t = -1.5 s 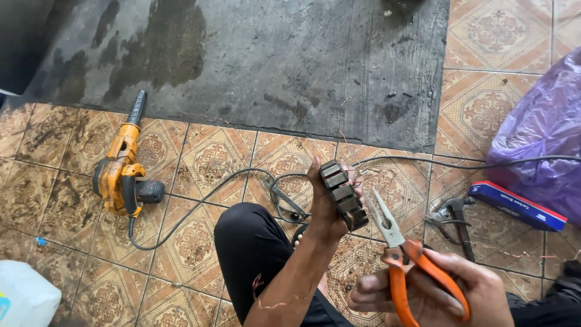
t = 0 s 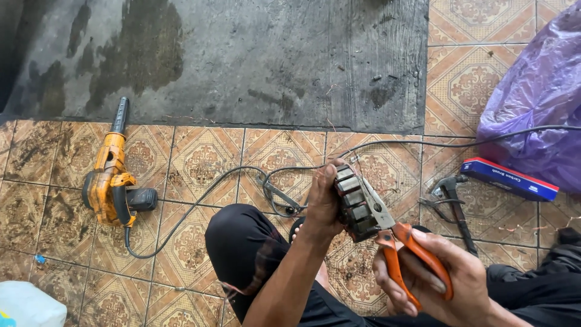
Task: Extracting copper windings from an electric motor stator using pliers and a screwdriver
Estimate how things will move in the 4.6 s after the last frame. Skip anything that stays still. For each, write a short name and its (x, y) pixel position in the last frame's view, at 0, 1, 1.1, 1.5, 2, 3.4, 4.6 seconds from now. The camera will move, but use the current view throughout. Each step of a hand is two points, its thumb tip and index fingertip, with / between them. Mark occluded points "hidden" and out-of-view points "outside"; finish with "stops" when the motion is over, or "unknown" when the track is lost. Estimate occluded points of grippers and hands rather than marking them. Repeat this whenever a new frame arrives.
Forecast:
round motor stator with copper windings: (355, 203) (355, 194) (354, 194) (355, 197) (362, 201) (345, 186) (323, 172)
orange-handled needle-nose pliers: (393, 235) (388, 246) (387, 246) (388, 261) (393, 245) (418, 245) (400, 245)
left hand: (327, 169)/(344, 164) (326, 170)/(332, 175) (326, 170)/(333, 175) (322, 172)/(332, 169) (334, 178)/(339, 172) (310, 151)/(322, 169) (282, 153)/(309, 154)
right hand: (423, 231)/(377, 241) (396, 268)/(395, 263) (402, 271)/(393, 265) (408, 292)/(414, 262) (423, 242)/(378, 252) (448, 262)/(412, 248) (414, 269)/(411, 267)

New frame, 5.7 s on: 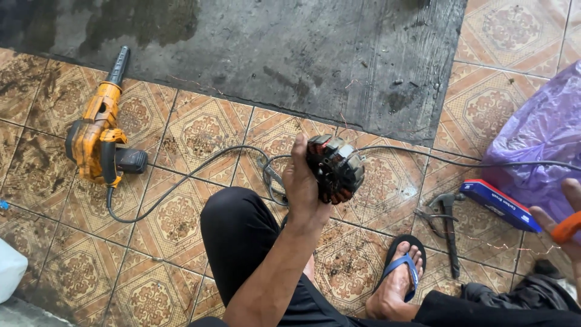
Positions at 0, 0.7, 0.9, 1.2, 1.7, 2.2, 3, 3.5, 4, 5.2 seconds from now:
round motor stator with copper windings: (335, 169) (311, 165) (311, 165) (309, 165) (313, 165) (310, 168) (333, 182) (351, 189) (367, 199) (368, 225)
orange-handled needle-nose pliers: hidden (479, 214) (501, 215) (459, 220) (476, 233) (434, 243) (393, 263) (417, 248) (421, 237) (423, 265)
left hand: (298, 144)/(314, 151) (275, 147)/(291, 154) (275, 147)/(292, 147) (276, 147)/(296, 142) (281, 146)/(299, 143) (278, 145)/(298, 144) (292, 150)/(325, 160) (310, 156)/(329, 175) (333, 170)/(336, 186) (345, 192)/(350, 185)

